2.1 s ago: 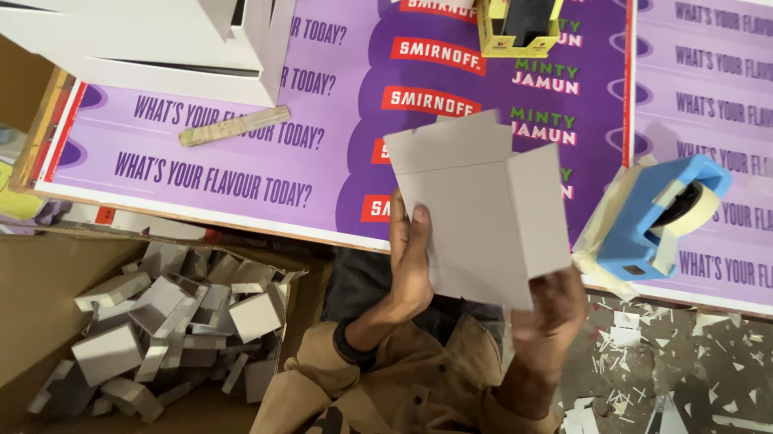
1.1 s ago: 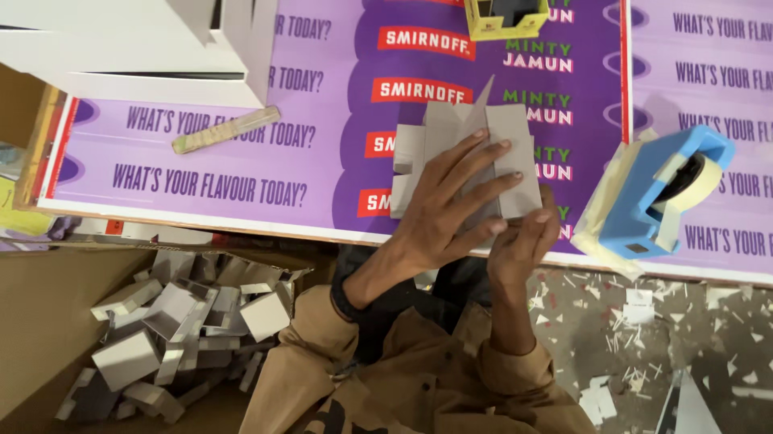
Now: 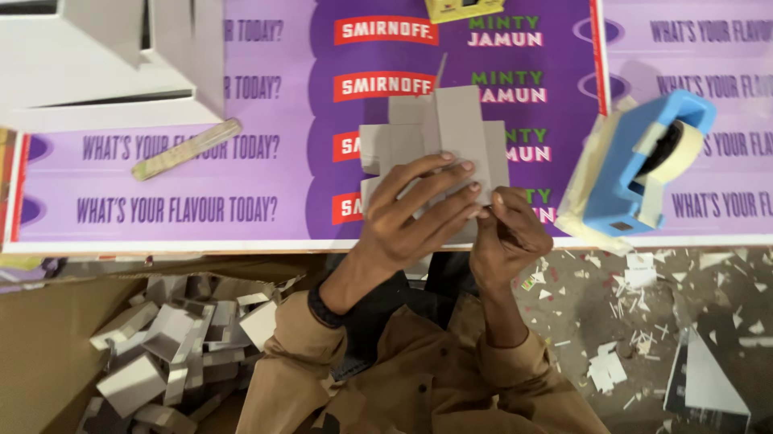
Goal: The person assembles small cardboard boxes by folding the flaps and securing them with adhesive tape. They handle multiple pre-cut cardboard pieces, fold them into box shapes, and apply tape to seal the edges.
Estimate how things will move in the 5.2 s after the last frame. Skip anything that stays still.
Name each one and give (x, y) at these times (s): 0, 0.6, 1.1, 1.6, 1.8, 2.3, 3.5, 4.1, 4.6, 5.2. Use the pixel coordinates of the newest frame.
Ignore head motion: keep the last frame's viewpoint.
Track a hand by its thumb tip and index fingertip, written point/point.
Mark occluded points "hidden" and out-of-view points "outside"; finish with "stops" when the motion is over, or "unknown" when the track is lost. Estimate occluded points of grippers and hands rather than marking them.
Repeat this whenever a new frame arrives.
grey pre-cut cardboard box piece: (459, 147) (459, 140) (471, 143) (468, 140) (469, 143) (469, 140) (467, 144) (412, 147) (468, 127) (476, 135)
strip of cream masking tape: hidden hidden hidden hidden (708, 195) (726, 245) (514, 172) (521, 151) (576, 170) (572, 207)
left hand: (473, 214)/(472, 189) (472, 208)/(479, 192) (475, 206)/(481, 189) (473, 206)/(476, 191) (476, 208)/(480, 190) (474, 207)/(481, 192) (457, 212)/(478, 170) (395, 207)/(372, 173) (467, 218)/(451, 179) (483, 208)/(480, 199)
right hand: (478, 204)/(493, 197) (581, 232)/(624, 227) (666, 209)/(664, 217) (686, 245)/(693, 240) (664, 214)/(722, 195) (652, 257)/(740, 256) (469, 206)/(520, 174) (439, 209)/(505, 157) (488, 188)/(573, 156) (513, 208)/(569, 194)

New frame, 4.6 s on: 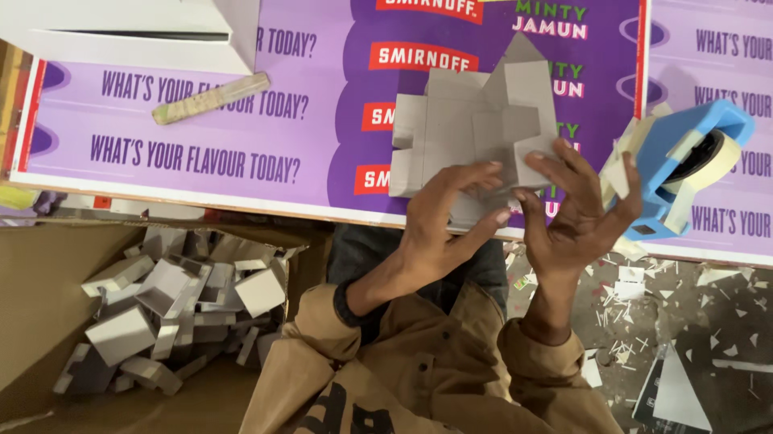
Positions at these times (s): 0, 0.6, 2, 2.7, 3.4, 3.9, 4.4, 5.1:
grey pre-cut cardboard box piece: (513, 121) (522, 130) (531, 123) (531, 237) (533, 246) (536, 245) (521, 232) (518, 229)
strip of cream masking tape: (617, 176) (608, 213) (567, 175) (594, 213) (591, 218) (594, 217) (581, 232) (531, 134)
left hand: (500, 212)/(491, 171) (518, 204)/(518, 194) (520, 208)/(545, 189) (499, 283)/(513, 211) (499, 275)/(510, 225) (503, 269)/(509, 227) (478, 237)/(480, 198) (519, 251)/(523, 181)
right hand: (520, 185)/(619, 161) (544, 208)/(607, 199) (509, 203)/(568, 179) (565, 255)/(595, 228) (568, 262)/(594, 227) (573, 258)/(598, 226) (535, 215)/(589, 207) (513, 219)/(525, 203)

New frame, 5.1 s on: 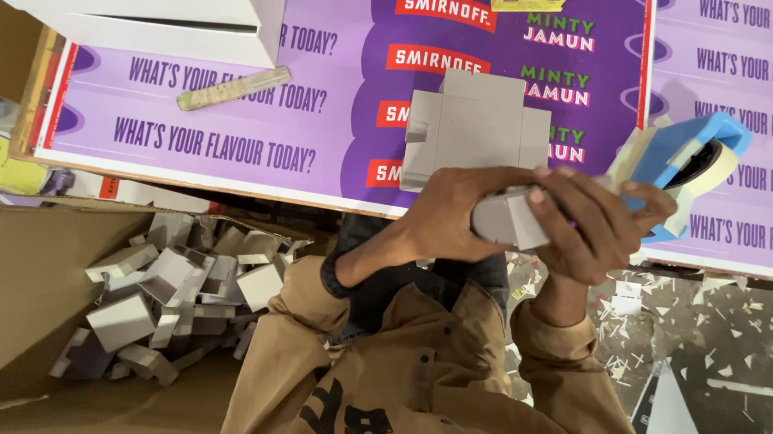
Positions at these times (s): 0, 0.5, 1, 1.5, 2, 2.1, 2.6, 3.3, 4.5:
grey pre-cut cardboard box piece: (525, 217) (504, 122) (499, 115) (499, 113) (498, 117) (496, 113) (503, 110) (499, 105) (497, 106)
strip of cream masking tape: (544, 126) (516, 62) (503, 68) (504, 69) (502, 75) (499, 71) (508, 68) (505, 63) (503, 61)
strip of cream masking tape: hidden hidden hidden hidden hidden hidden hidden (731, 246) (631, 128)
left hand: (525, 240)/(533, 171) (518, 196)/(522, 139) (512, 181)/(530, 138) (507, 175)/(522, 155) (508, 177)/(517, 160) (513, 178)/(517, 159) (513, 175)/(516, 158) (509, 172)/(513, 157) (496, 199)/(501, 160)
right hand: (521, 206)/(534, 191) (537, 169)/(526, 173) (526, 173)/(515, 165) (514, 176)/(518, 163) (503, 182)/(515, 168) (519, 204)/(546, 182) (697, 233)/(681, 216) (698, 258)/(725, 254) (512, 170)/(623, 138)

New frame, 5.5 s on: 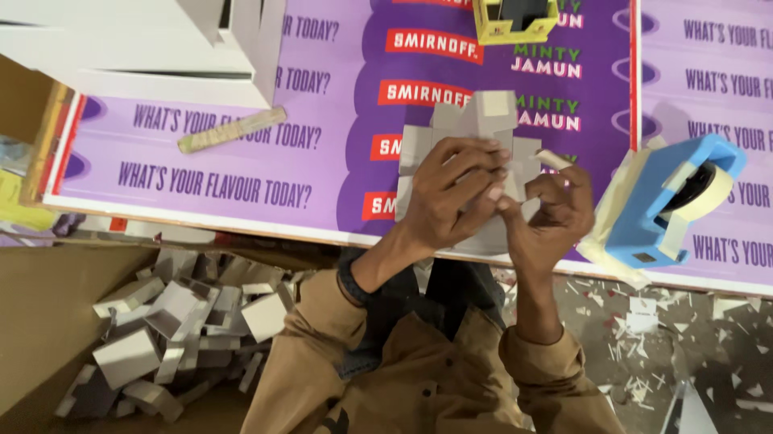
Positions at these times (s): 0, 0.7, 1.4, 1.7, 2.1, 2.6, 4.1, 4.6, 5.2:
grey pre-cut cardboard box piece: (493, 145) (476, 164) (483, 156) (485, 151) (482, 153) (483, 150) hidden hidden hidden
grey pre-cut cardboard box piece: (429, 142) (429, 142) (429, 142) (429, 142) (429, 142) (429, 142) (479, 175) (494, 241) (493, 243)
strip of cream masking tape: (494, 104) (478, 118) (482, 108) (487, 106) (484, 110) (484, 108) hidden hidden hidden
strip of cream masking tape: (553, 159) (548, 197) (552, 235) (541, 216) (512, 200) (509, 199) hidden hidden hidden
left hand: (502, 187)/(495, 176) (465, 230)/(465, 196) (488, 217)/(490, 203) (484, 221)/(490, 192) (483, 246)/(500, 200) (497, 226)/(515, 177) (445, 217)/(416, 164) (454, 238)/(449, 200) (456, 249)/(441, 189)
right hand: (491, 197)/(547, 165) (475, 220)/(515, 174) (536, 228)/(541, 217) (532, 213)/(545, 189) (507, 200)/(561, 158) (499, 208)/(557, 169) (509, 201)/(556, 174) (518, 254)/(504, 235) (568, 307)/(512, 288)

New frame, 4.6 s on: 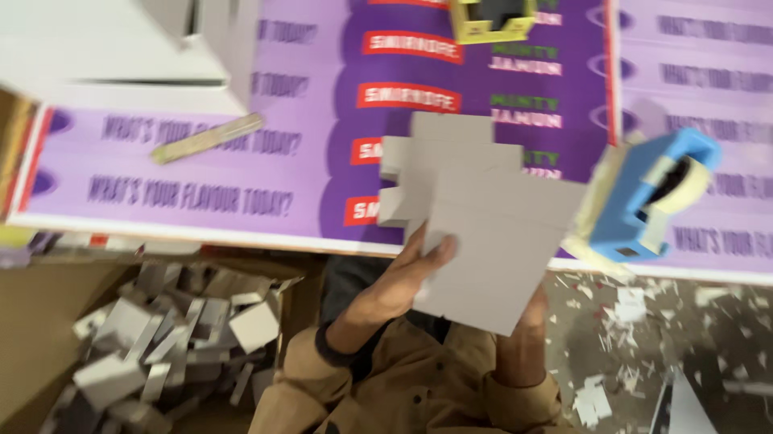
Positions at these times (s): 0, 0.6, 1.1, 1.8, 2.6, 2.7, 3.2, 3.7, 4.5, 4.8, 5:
grey pre-cut cardboard box piece: (489, 247) (533, 249) (594, 310) (598, 243) (581, 162) (584, 162) (589, 162) (587, 169) (583, 169) (590, 166) (594, 161)
left hand: (449, 244)/(444, 206) (452, 256)/(437, 196) (427, 295)/(438, 221) (482, 265)/(479, 200) (514, 230)/(526, 212) (514, 232)/(525, 214) (512, 231)/(518, 218) (507, 229)/(517, 217) (498, 221)/(511, 212) (502, 219)/(512, 210) (507, 220)/(518, 210)
right hand: (513, 259)/(499, 240) (564, 313)/(507, 294) (532, 406)/(475, 296) (541, 282)/(509, 272) (503, 237)/(505, 221) (506, 236)/(505, 224) (508, 234)/(522, 224) (505, 234)/(520, 231) (505, 228)/(517, 223) (515, 253)/(548, 240) (686, 293)/(706, 286)

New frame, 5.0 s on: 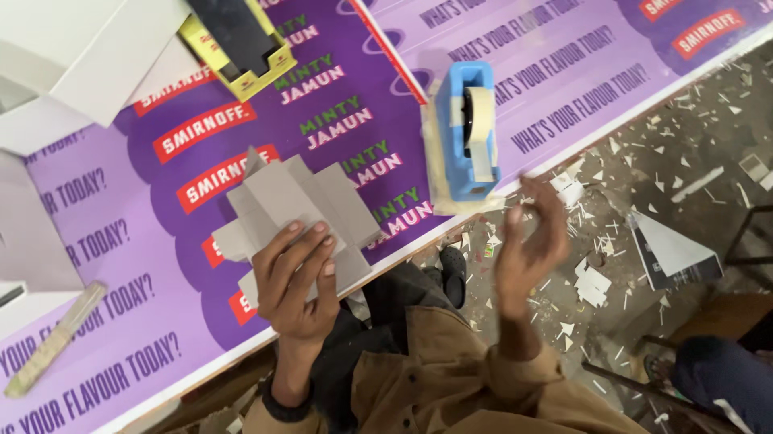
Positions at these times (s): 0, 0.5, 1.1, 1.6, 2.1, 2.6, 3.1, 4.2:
grey pre-cut cardboard box piece: (287, 207) (292, 207) (294, 204) (300, 204) (294, 222) (301, 221) (307, 216) (284, 237)
strip of cream masking tape: hidden hidden (542, 130) (559, 163) (544, 224) (393, 178) (388, 182) (351, 259)
strip of cream masking tape: hidden hidden hidden (491, 186) (425, 282) (349, 244) (349, 245) hidden
left hand: (328, 254)/(329, 240) (333, 256)/(335, 242) (333, 253)/(334, 238) (339, 249)/(339, 236) (339, 276)/(338, 240) (353, 298)/(338, 255) (336, 274)/(328, 237) (305, 294)/(261, 276)
right hand: (509, 202)/(520, 185) (487, 161)/(495, 168) (510, 175)/(546, 142) (492, 196)/(559, 159) (454, 251)/(523, 222) (356, 255)/(397, 182) (355, 255)/(384, 189) (332, 288)/(338, 246)

